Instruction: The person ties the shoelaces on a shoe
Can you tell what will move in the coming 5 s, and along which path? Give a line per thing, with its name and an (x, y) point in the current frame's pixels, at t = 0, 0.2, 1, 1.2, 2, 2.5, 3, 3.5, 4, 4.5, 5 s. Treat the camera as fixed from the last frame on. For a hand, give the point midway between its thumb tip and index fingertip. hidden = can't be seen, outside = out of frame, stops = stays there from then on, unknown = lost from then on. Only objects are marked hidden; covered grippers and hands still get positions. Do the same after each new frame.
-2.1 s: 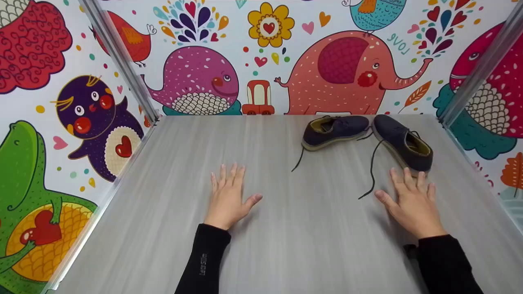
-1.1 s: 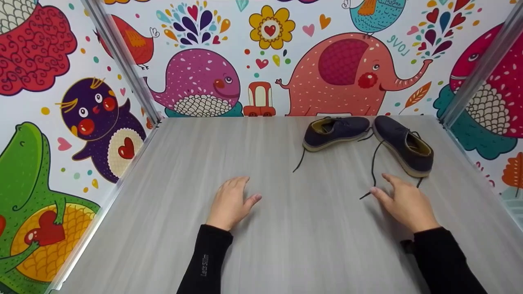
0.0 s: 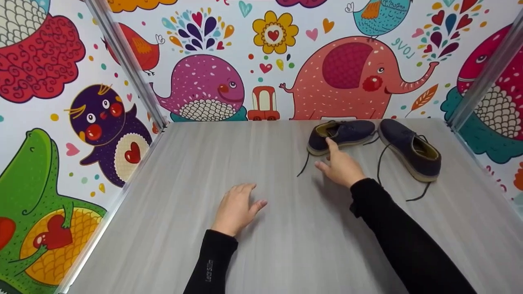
navy lace-up shoe: (342, 135) (342, 135) (342, 135) (344, 133) (324, 189) (315, 214) (315, 215) (315, 215) (316, 215) (316, 218) (317, 224)
right hand: (322, 155) (322, 154) (323, 151) (326, 153) (326, 213) (329, 242) (336, 214) (329, 200) (339, 197) (354, 193) (358, 189)

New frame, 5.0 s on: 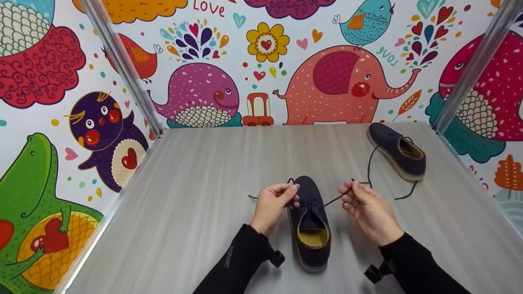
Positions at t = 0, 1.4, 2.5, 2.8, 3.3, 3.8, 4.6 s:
left hand: (298, 191) (320, 197) (310, 199) stops
right hand: (348, 187) (330, 170) (351, 201) (355, 206) (326, 210) (311, 217) (316, 207)

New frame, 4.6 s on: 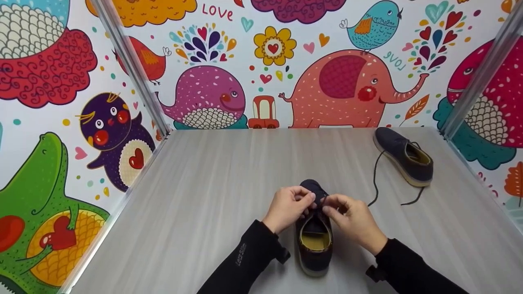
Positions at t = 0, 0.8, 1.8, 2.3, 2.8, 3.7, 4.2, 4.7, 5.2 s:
left hand: (315, 202) (313, 203) (314, 205) (312, 201) (277, 190) (296, 216) (295, 218) (294, 217) (283, 197)
right hand: (321, 211) (338, 209) (347, 218) (331, 223) (340, 216) (330, 212) (334, 215) (336, 215) (349, 200)

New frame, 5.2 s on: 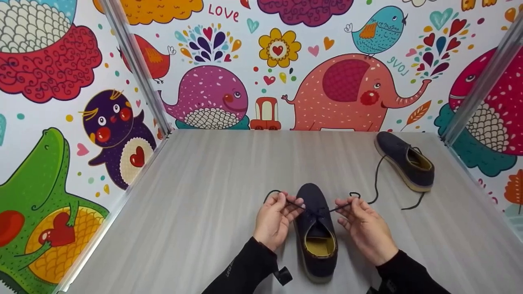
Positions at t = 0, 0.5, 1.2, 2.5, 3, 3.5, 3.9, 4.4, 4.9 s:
left hand: (285, 198) (280, 198) (276, 200) (286, 217) (288, 231) (272, 221) (287, 205) (303, 200) (307, 202)
right hand: (350, 203) (359, 202) (360, 203) (347, 217) (335, 228) (336, 235) (336, 236) (336, 238) (347, 215)

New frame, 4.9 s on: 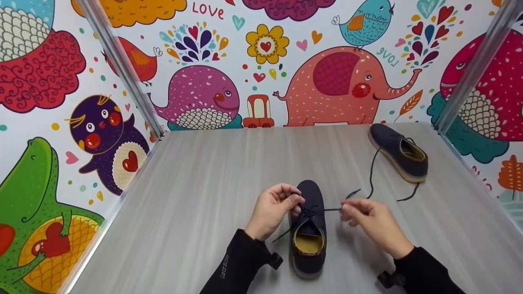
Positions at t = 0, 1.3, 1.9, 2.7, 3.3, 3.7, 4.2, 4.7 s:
left hand: (301, 199) (301, 201) (312, 207) (313, 211) (303, 201) (292, 202) (305, 204) (300, 205)
right hand: (342, 210) (321, 193) (318, 207) (324, 206) (318, 213) stops

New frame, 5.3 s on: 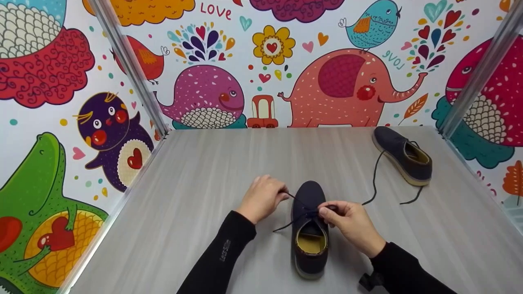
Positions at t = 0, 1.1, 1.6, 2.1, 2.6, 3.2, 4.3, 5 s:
navy lace-up shoe: (311, 227) (311, 228) (310, 215) (313, 233) (311, 228) stops
left hand: (288, 199) (286, 209) (326, 257) (322, 227) (316, 209) stops
right hand: (318, 214) (319, 213) (321, 210) (322, 210) (320, 209) (320, 206) (333, 245) (330, 239)

